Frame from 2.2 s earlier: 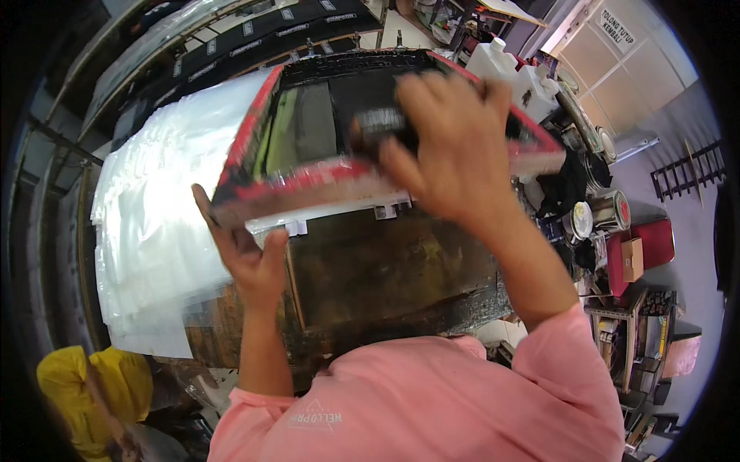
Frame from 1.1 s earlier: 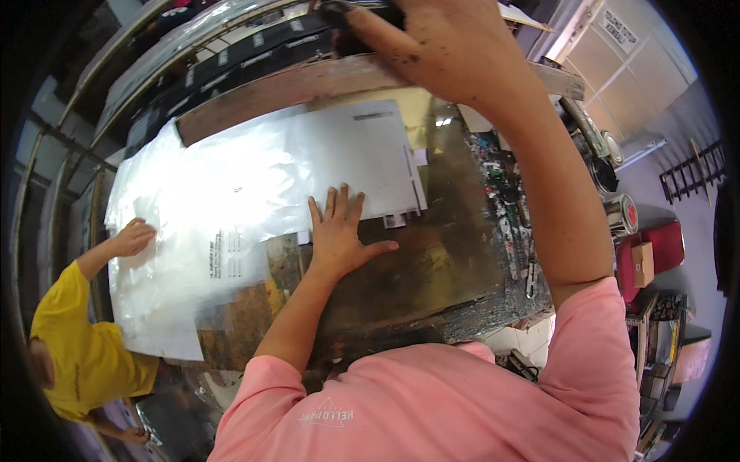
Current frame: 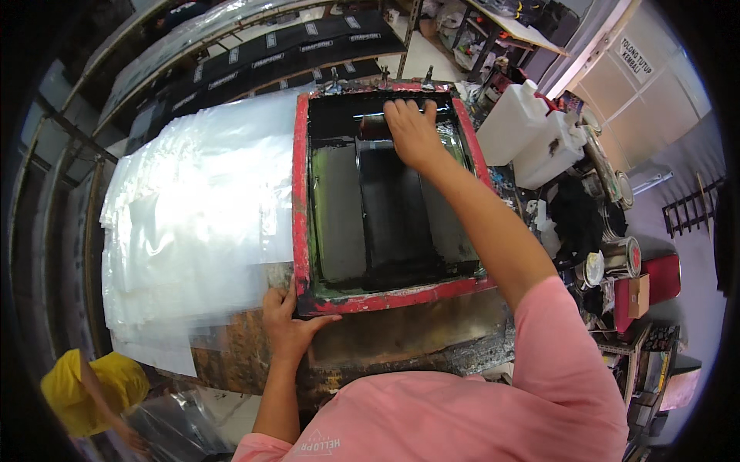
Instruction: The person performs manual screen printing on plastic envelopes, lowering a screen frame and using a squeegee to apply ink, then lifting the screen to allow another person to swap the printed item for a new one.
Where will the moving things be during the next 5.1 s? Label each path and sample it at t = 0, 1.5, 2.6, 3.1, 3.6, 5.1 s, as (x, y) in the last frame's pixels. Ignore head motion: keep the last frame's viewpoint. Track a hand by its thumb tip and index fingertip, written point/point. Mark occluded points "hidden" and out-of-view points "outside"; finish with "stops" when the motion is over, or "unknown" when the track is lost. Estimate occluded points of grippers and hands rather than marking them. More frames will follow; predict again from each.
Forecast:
red wooden screen printing frame: (393, 199) (314, 117) (365, 121) (373, 113) (375, 107) (345, 80)
ink-stained squeegee: (387, 125) (420, 59) (434, 79) (431, 79) (421, 72) (426, 33)
clear plastic envelope: (275, 219) (281, 224) (153, 294) stops
clear plastic envelope: hidden hidden (206, 225) (198, 240) (143, 206) (240, 209)
left hand: (335, 318)/(295, 280) (259, 248)/(225, 234) (250, 261)/(232, 244) (200, 241)/(198, 239) (99, 196)/(102, 195) (229, 169)/(206, 160)
right hand: (400, 126)/(391, 112) (431, 59)/(443, 13) (431, 80)/(453, 36) (425, 76)/(449, 34) (415, 73)/(450, 50) (421, 35)/(445, 6)

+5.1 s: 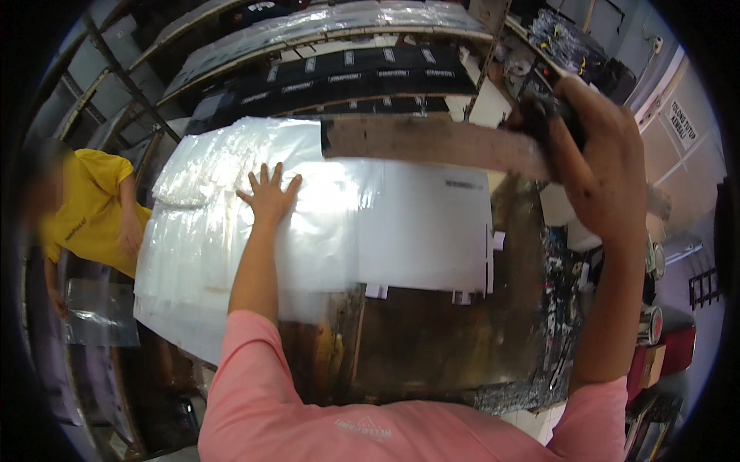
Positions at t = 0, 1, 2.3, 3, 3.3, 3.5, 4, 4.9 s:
red wooden screen printing frame: (474, 139) (517, 195) (454, 243) (478, 238) (494, 205) (485, 140) (488, 188) (524, 185)
ink-stained squeegee: (546, 118) (520, 153) (453, 261) (482, 294) (531, 176) (545, 114) (539, 153) (533, 136)
clear plastic envelope: (301, 219) (410, 240) (350, 245) (350, 245) (398, 245) (401, 228) (268, 229) (268, 229)
clear plastic envelope: hidden hidden hidden hidden hidden hidden (349, 240) (438, 240)
left hand: (301, 179)/(277, 163) (476, 317)/(464, 263) (382, 347)/(352, 299) (393, 326)/(346, 275) (392, 290)/(348, 248) (377, 260)/(345, 227) (305, 256)/(296, 241) (454, 312)/(432, 255)
right hand: (546, 122)/(560, 95) (516, 147)/(547, 144) (471, 266)/(464, 255) (486, 301)/(499, 275) (533, 178)/(558, 157) (546, 98)/(564, 123) (541, 146)/(562, 133) (532, 141)/(556, 135)

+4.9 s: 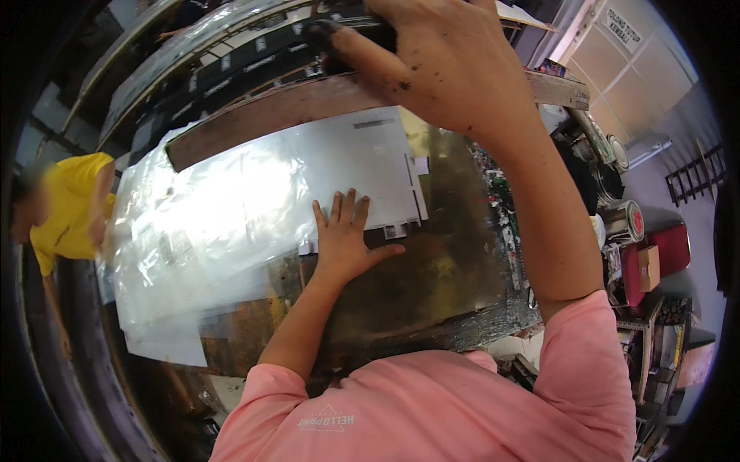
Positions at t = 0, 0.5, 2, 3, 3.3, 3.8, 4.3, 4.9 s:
red wooden screen printing frame: (364, 90) (353, 89) (369, 166) (334, 105) (329, 114) (337, 99) (341, 125) (377, 184)
ink-stained squeegee: (353, 40) (346, 36) (390, 222) (364, 64) (350, 81) (330, 47) (344, 84) (373, 192)
clear plastic envelope: (324, 179) (334, 177) (145, 243) (145, 243) (145, 243) (145, 243) (145, 243) hidden
clear plastic envelope: hidden hidden hidden (271, 209) (254, 210) (334, 188) (272, 218) (272, 218)
left hand: (398, 253)/(361, 201) (409, 255)/(379, 210) (333, 272)/(279, 232) (265, 232)/(251, 227) (279, 212)/(274, 212) (418, 257)/(387, 204) (338, 233)/(302, 199) (341, 306)/(295, 270)
right hand: (343, 44)/(391, 30) (333, 41)/(397, 30) (387, 242)/(402, 210) (347, 61)/(374, 26) (330, 78)/(374, 51) (323, 47)/(391, 35) (329, 116)/(375, 76) (393, 186)/(382, 178)

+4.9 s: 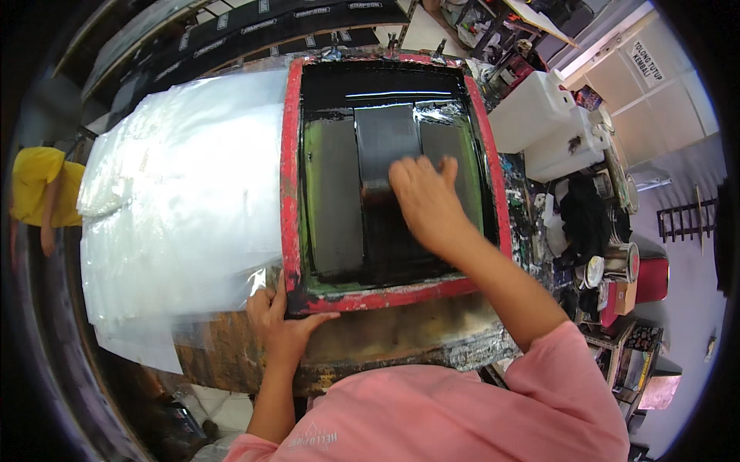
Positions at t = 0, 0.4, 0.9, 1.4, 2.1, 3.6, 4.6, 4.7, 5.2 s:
red wooden screen printing frame: (391, 182) (396, 175) (409, 129) (374, 46) (460, 114) (392, 185) (456, 53) (403, 107) (435, 94)
ink-stained squeegee: (387, 193) (391, 141) (481, 115) outside (489, 41) (393, 203) outside (480, 34) (469, 34)
clear plastic envelope: (266, 219) (266, 219) (316, 225) (216, 197) (133, 293) hidden hidden hidden hidden
clear plastic envelope: hidden hidden hidden hidden (340, 179) (265, 221) (293, 184) (220, 218) (144, 301)
left hand: (334, 316)/(285, 272) (333, 312)/(279, 270) (332, 254)/(262, 206) (188, 240)/(161, 231) (429, 272)/(405, 213) (332, 312)/(284, 268) (236, 201)/(213, 188) (189, 229)/(169, 220) (395, 265)/(350, 205)
right hand: (411, 190)/(401, 179) (414, 148)/(401, 116) (483, 127)/(524, 89) outside (478, 40)/(518, 28) (412, 198)/(405, 189) outside/(540, 6) (460, 5)/(513, 9) (462, 39)/(504, 17)

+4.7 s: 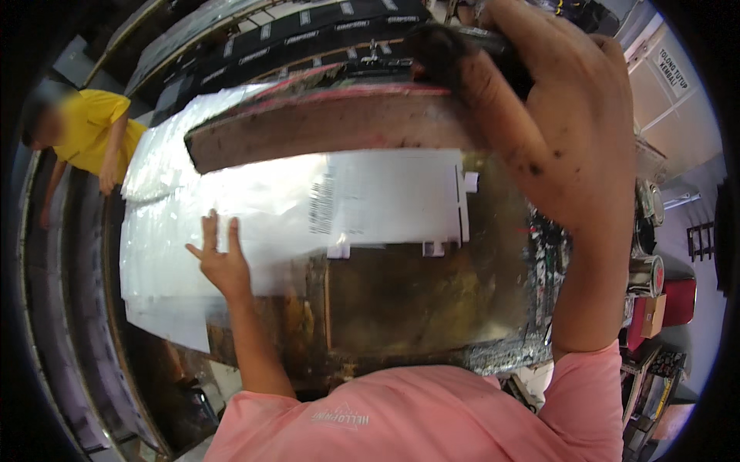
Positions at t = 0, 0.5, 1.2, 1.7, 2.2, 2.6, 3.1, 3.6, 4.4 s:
red wooden screen printing frame: (410, 113) (440, 104) (444, 99) (431, 183) (428, 186) (411, 178) (386, 79) (411, 115) (451, 119)
ink-stained squeegee: (462, 55) (462, 55) (449, 38) (425, 247) (419, 108) (456, 224) (469, 158) (480, 63) (483, 64)
clear plastic envelope: (266, 208) (199, 256) (199, 256) (199, 256) hidden hidden hidden hidden hidden
clear plastic envelope: hidden (347, 173) (374, 181) (309, 204) (309, 204) (309, 204) (359, 185) (213, 220) (84, 322)
left hand: (233, 220)/(214, 211) (423, 265)/(383, 208) (434, 266)/(410, 219) (367, 299)/(323, 254) (368, 312)/(321, 263) (332, 270)/(287, 213) (316, 192)/(295, 172) (213, 256)/(190, 245) (379, 251)/(341, 201)
right hand: (438, 39)/(493, 30) (453, 60)/(493, 36) (426, 63)/(493, 40) (446, 247)/(438, 231) (436, 109)/(424, 95) (461, 241)/(476, 205) (472, 12)/(504, 22) (477, 61)/(500, 51) (468, 67)/(505, 43)

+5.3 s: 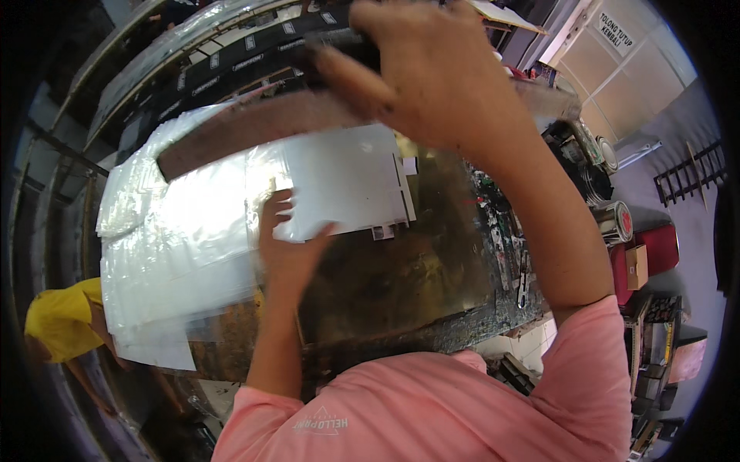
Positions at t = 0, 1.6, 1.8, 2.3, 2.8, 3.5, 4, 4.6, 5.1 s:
red wooden screen printing frame: (341, 104) (315, 144) (297, 109) (312, 120) (326, 93) (337, 86) (373, 176) (376, 183) (353, 140)
ink-stained squeegee: (341, 58) (348, 122) (348, 62) (347, 81) (344, 39) (366, 174) (373, 221) (358, 112) (365, 129)
clear plastic envelope: (324, 185) (291, 227) (286, 199) (170, 260) (124, 287) (124, 287) hidden hidden hidden
clear plastic envelope: hidden hidden hidden hidden (243, 197) (321, 183) (263, 211) stops
left hand: (341, 234)/(299, 191) (319, 247)/(261, 221) (311, 230)/(262, 208) (158, 272)/(142, 271) (279, 216)/(265, 215) (411, 269)/(387, 214) (324, 291)/(277, 255) (330, 304)/(281, 265) (291, 238)/(229, 209)
right hand: (338, 64)/(385, 51) (339, 133)/(377, 98) (354, 70)/(367, 24) (344, 81)/(365, 38) (348, 42)/(357, 16) (313, 43)/(356, 31) (397, 216)/(386, 202) (371, 112)/(361, 98) (354, 145)/(391, 110)

